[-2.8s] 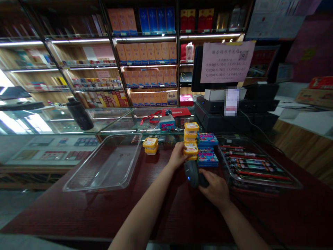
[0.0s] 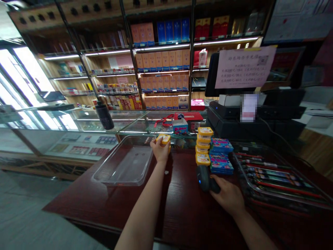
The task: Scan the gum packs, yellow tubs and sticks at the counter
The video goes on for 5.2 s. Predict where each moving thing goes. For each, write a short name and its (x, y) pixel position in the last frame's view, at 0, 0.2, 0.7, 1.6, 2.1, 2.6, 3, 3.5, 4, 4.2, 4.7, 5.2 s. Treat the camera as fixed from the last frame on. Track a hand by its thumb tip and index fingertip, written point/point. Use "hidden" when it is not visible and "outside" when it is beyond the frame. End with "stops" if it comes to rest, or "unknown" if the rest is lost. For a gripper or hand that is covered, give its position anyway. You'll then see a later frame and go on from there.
black handheld barcode scanner: (204, 178) (204, 179) (205, 179) (211, 174) (211, 173) (210, 176) (202, 183) (206, 187) (206, 187) (206, 187) (208, 186) (208, 185)
small yellow tub: (202, 159) (202, 159) (202, 159) (199, 158) (194, 164) (185, 160) (181, 160) (180, 160) (181, 160) (181, 160) (181, 159) (161, 131)
left hand: (168, 142)/(163, 138) (169, 144)/(161, 136) (168, 147)/(158, 138) (198, 165)/(197, 158) (192, 171)/(191, 165) (184, 161)/(183, 156) (182, 161)/(180, 157) (181, 161)/(178, 157) (182, 161)/(179, 157) (181, 161)/(179, 157) (182, 162)/(179, 157) (166, 134)/(160, 131)
right hand: (212, 187)/(210, 177) (213, 187)/(210, 178) (213, 187)/(210, 177) (216, 183)/(217, 172) (215, 183)/(217, 172) (215, 185)/(215, 174) (205, 195)/(204, 184) (204, 206)/(206, 195) (205, 203)/(204, 191) (207, 200)/(207, 189) (217, 195)/(214, 183) (218, 193)/(214, 183)

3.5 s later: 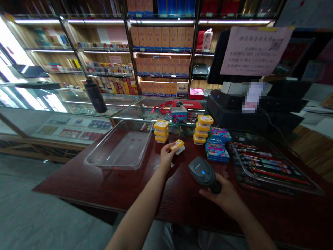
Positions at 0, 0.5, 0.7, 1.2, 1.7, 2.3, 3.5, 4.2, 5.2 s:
small yellow tub: (177, 147) (178, 147) (178, 146) (178, 146) (158, 116) stops
left hand: (178, 148)/(175, 144) (179, 148)/(175, 144) (178, 148)/(176, 144) (179, 149)/(176, 144) (163, 119)/(157, 117) (164, 123)/(158, 117) (184, 143)/(181, 132) (209, 124)/(207, 117) unknown
right hand: (200, 190)/(202, 180) (201, 187)/(200, 176) (203, 185)/(203, 174) (211, 180)/(209, 169) (212, 179)/(209, 169) (212, 178)/(209, 170) (212, 177)/(209, 169) (213, 176)/(210, 168) (208, 178)/(208, 170)

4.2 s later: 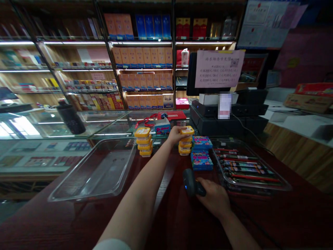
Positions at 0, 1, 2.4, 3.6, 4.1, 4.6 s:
small yellow tub: (186, 131) hidden (162, 164) (158, 151) stops
right hand: (199, 190)/(196, 182) (193, 195)/(193, 184) (193, 191)/(193, 181) (199, 188)/(197, 179) stops

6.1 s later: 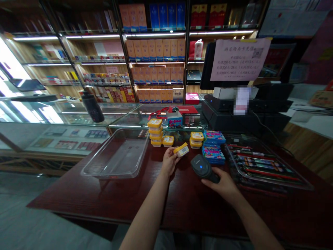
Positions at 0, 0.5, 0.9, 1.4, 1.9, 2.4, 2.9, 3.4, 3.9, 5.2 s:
small yellow tub: (182, 150) (182, 150) (182, 151) (181, 150) (173, 138) (170, 136) stops
small yellow tub: (197, 137) (197, 137) (197, 137) (197, 137) (197, 137) (197, 137) (197, 137) (197, 137) (197, 136) (177, 147)
left hand: (179, 154)/(175, 150) (179, 155)/(176, 151) (179, 156)/(175, 151) (178, 153)/(175, 150) (174, 142)/(171, 140) (174, 141)/(173, 138) (170, 140)/(172, 139) (172, 148)/(172, 138) (192, 144)/(194, 136) (177, 151)/(172, 152)
right hand: (202, 179)/(203, 171) (204, 179)/(205, 174) (204, 178)/(204, 172) (207, 178)/(208, 170) stops

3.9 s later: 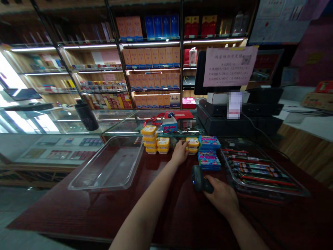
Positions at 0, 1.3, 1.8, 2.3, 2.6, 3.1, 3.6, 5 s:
black handheld barcode scanner: (199, 180) (199, 179) (191, 181) (190, 180) (196, 178) (197, 181) (197, 181) (199, 179)
small yellow tub: (192, 142) (172, 155) (172, 156) (173, 157) (173, 157) (164, 143) (162, 139) (163, 137)
left hand: (188, 151)/(190, 143) (172, 160)/(168, 160) unknown
right hand: (205, 187)/(204, 179) (205, 188)/(204, 179) (192, 196)/(193, 185) (191, 195)/(192, 186) (200, 189)/(200, 180) (204, 188)/(202, 179) stops

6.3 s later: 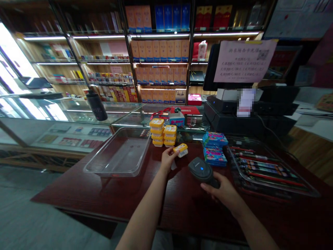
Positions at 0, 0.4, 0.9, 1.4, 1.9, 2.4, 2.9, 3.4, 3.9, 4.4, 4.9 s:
black handheld barcode scanner: (201, 171) (202, 171) (204, 171) (203, 173) (202, 175) (203, 174) (206, 171) (206, 174) (201, 185) stops
small yellow tub: (181, 150) (182, 150) (181, 150) (172, 126) (171, 124) stops
blue and pink gum pack: (215, 156) (215, 156) (215, 156) (215, 156) (215, 156) (215, 156) (215, 156) (215, 156) (215, 153) (204, 153) (202, 154)
left hand: (180, 151)/(177, 147) (180, 151)/(176, 147) (181, 152)/(177, 148) (177, 131)/(165, 126) (172, 129)/(169, 124) (169, 129)/(171, 125) (195, 158)/(198, 153) (206, 159)/(207, 151) (211, 163)/(209, 150) (200, 163)/(199, 147) (198, 165)/(198, 149)
right hand: (201, 183)/(202, 177) (201, 184)/(202, 178) (210, 180)/(210, 171) (210, 181)/(208, 173) (210, 183)/(208, 174) (211, 182)/(208, 173) (213, 179)/(212, 171) (214, 184)/(211, 173) (212, 192)/(205, 181) stops

